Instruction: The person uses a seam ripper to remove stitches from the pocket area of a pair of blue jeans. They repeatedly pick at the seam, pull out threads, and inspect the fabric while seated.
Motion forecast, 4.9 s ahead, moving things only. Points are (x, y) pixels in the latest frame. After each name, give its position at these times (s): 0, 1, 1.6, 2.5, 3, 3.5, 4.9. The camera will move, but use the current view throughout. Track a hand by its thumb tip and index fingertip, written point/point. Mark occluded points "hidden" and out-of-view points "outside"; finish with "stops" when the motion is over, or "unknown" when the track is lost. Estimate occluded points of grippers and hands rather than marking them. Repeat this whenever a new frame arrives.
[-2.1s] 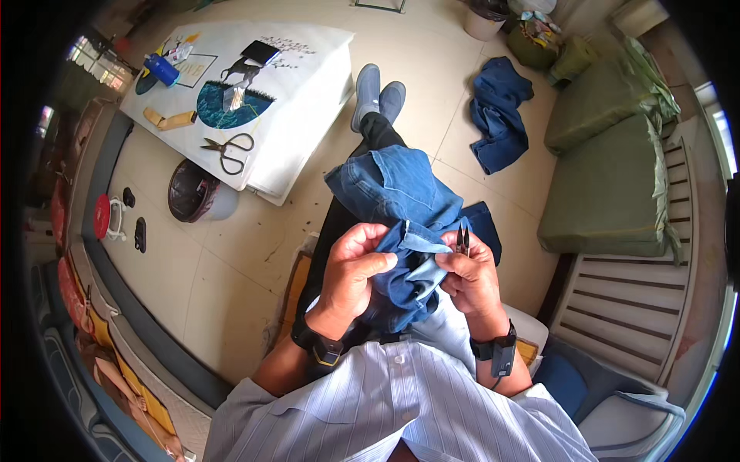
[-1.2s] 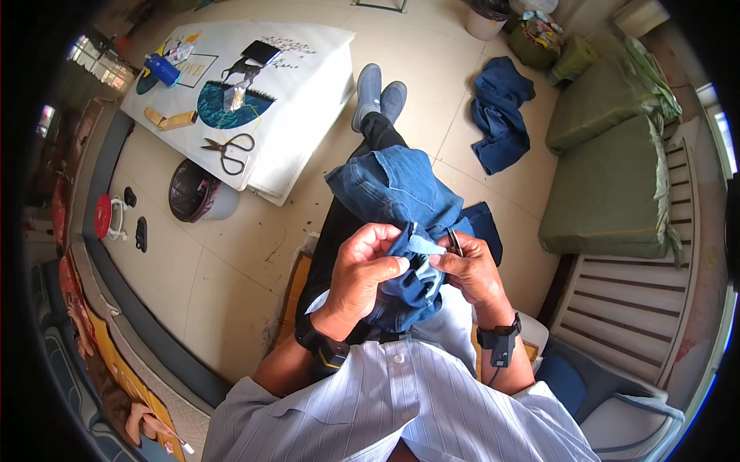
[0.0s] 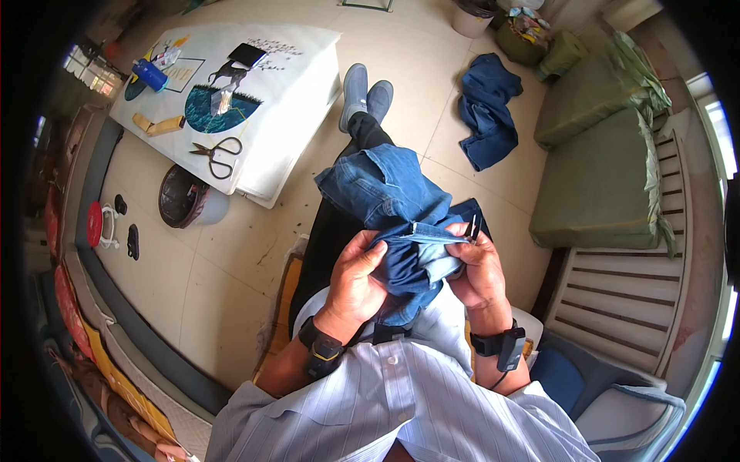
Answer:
small black thread snips (seam ripper): (473, 229) (457, 236) (455, 239) (472, 235) (462, 238) (466, 234) (458, 228)
left hand: (383, 241)/(388, 240) (382, 241)/(389, 232) (392, 236)/(404, 237) (412, 260)/(413, 245) (405, 232)/(411, 224) (396, 232)/(408, 221) (398, 242)/(416, 246)
right hand: (451, 243)/(449, 234) (453, 237)/(431, 234) (448, 241)/(433, 238) (452, 241)/(448, 236) (450, 239)/(431, 234) (453, 231)/(435, 228) (439, 223)/(432, 234)

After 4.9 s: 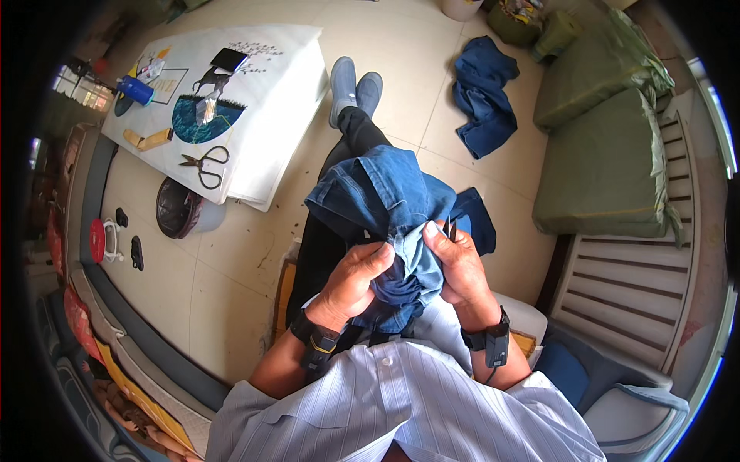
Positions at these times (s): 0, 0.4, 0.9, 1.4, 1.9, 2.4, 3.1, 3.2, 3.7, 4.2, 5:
blue jeans: (395, 219) (396, 222) (393, 225) (393, 225) (390, 224) (368, 234) (373, 234) (372, 233) (372, 233) (371, 235) (397, 232)
small black thread snips (seam ripper): (450, 230) (446, 225) (449, 223) (461, 225) (451, 241) (438, 261) (430, 273) (447, 258) (441, 245) (478, 248) (519, 233)
left hand: (385, 250)/(405, 252) (379, 267)/(400, 242) (378, 251)/(395, 236) (401, 266)/(399, 239) (389, 261)/(377, 238) (321, 258)/(307, 257) (353, 291)/(349, 271) (345, 292)/(345, 279) (351, 280)/(335, 269) (356, 286)/(340, 266) (326, 278)/(327, 272)
right hand: (429, 226)/(422, 238) (427, 220)/(416, 229) (437, 219)/(420, 224) (460, 216)/(424, 221) (431, 236)/(433, 236) (415, 275)/(405, 269) (412, 281)/(412, 279) (427, 263)/(426, 262) (426, 253)/(428, 247) (456, 254)/(459, 253) (502, 238)/(502, 233)

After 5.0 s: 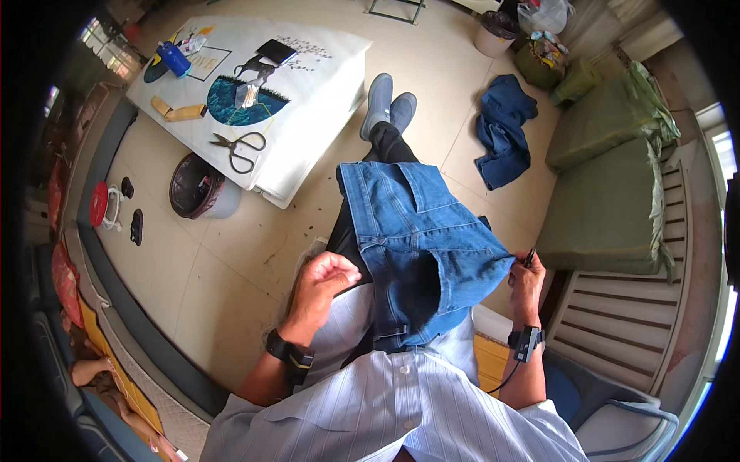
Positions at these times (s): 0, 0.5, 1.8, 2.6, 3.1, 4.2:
small black thread snips (seam ripper): (530, 258) (524, 257) (429, 314) (462, 250) (463, 252) (443, 267)
left hand: (354, 276)/(355, 271) (389, 272)/(392, 270) (433, 258)/(432, 256) (413, 270)/(417, 243) (409, 274)/(416, 245) (411, 260)/(416, 247)
right hand: (514, 262)/(515, 257) (508, 262)/(509, 256) (435, 319)/(427, 305) (437, 261)/(441, 249) (439, 258)/(442, 244) (446, 280)/(446, 265)

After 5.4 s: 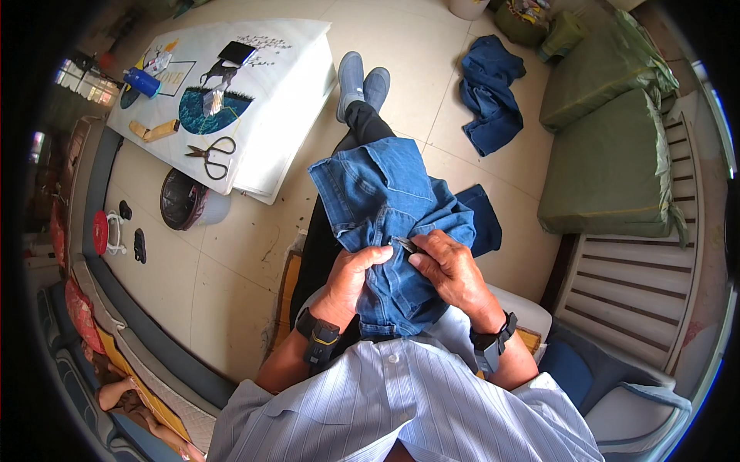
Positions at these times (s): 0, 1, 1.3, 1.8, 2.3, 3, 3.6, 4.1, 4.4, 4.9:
blue jeans: (398, 225) (396, 225) (395, 226) (396, 226) (397, 229) (395, 230) (392, 228) (392, 227) (393, 227) (384, 231)
small black thread snips (seam ripper): (409, 246) (402, 245) (401, 244) (404, 245) (430, 232) (420, 239) (424, 246) (431, 227) (437, 225) (469, 217)
left hand: (384, 251)/(391, 233) (386, 256)/(388, 234) (387, 254)/(390, 235) (388, 255)/(389, 235) (381, 250)/(384, 227) (382, 243)/(382, 223) (384, 249)/(381, 224) (391, 251)/(390, 227) (393, 249)/(393, 224) (341, 233)/(342, 215)
right hand: (414, 260)/(415, 244) (407, 260)/(408, 243) (407, 259)/(408, 243) (408, 258)/(409, 243) (429, 242)/(426, 234) (416, 255)/(421, 244) (404, 253)/(405, 244) (413, 245)/(412, 240) (417, 241)/(417, 237) (445, 228)/(447, 225)

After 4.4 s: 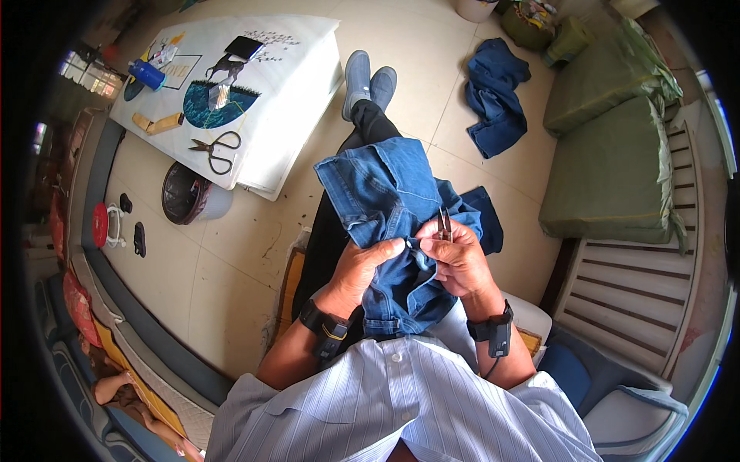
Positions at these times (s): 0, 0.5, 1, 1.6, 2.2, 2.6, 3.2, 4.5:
blue jeans: (400, 226) (390, 230) (394, 232) (393, 225) (400, 229) (397, 230) (405, 238) (413, 245)
small black thread snips (seam ripper): (444, 225) (475, 218) (479, 228) (502, 206) (533, 203) (528, 216) (528, 248) (527, 253)
left hand: (399, 248)/(399, 224) (347, 231)/(348, 213) (359, 245)/(364, 227) (326, 227)/(341, 209) (343, 272)/(355, 247) (353, 292)/(366, 270) (364, 318)/(371, 311) (365, 334)/(374, 318)
right hand: (424, 241)/(424, 237) (451, 229)/(453, 226) (463, 231)/(468, 231) (485, 210)/(489, 204) (515, 205)/(518, 200) (513, 219)/(516, 214) (511, 253)/(513, 247) (510, 257)/(515, 252)

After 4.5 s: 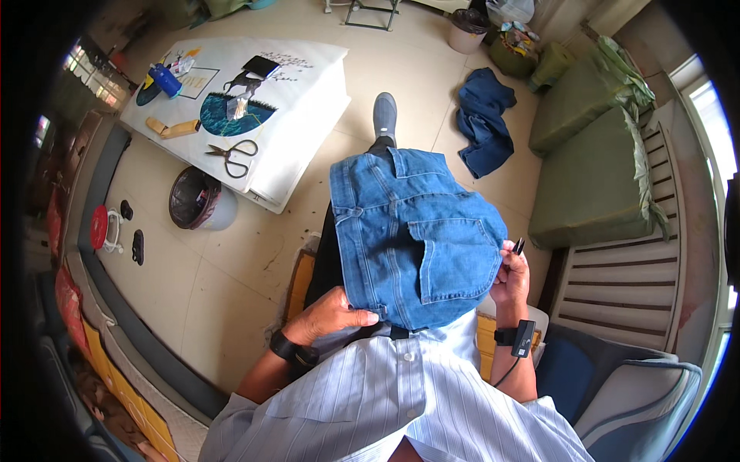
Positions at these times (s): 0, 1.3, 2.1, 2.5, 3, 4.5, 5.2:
blue jeans: (416, 239) (402, 209) (421, 206) (434, 200) (406, 233) stops
small black thread snips (seam ripper): (518, 246) (505, 221) (540, 234) (602, 227) (478, 286) (505, 288) (486, 236)
left hand: (375, 319)/(382, 306) (328, 224)/(341, 196) (332, 217)/(344, 195) (289, 191)/(310, 160) (297, 284)/(307, 270) (310, 315)/(318, 304) (310, 305)/(320, 291)
right hand: (503, 252)/(507, 246) (486, 234)/(489, 210) (522, 237)/(525, 237) (578, 232)/(576, 234) (462, 303)/(469, 299) (486, 301)/(492, 300) (485, 244)/(483, 238)

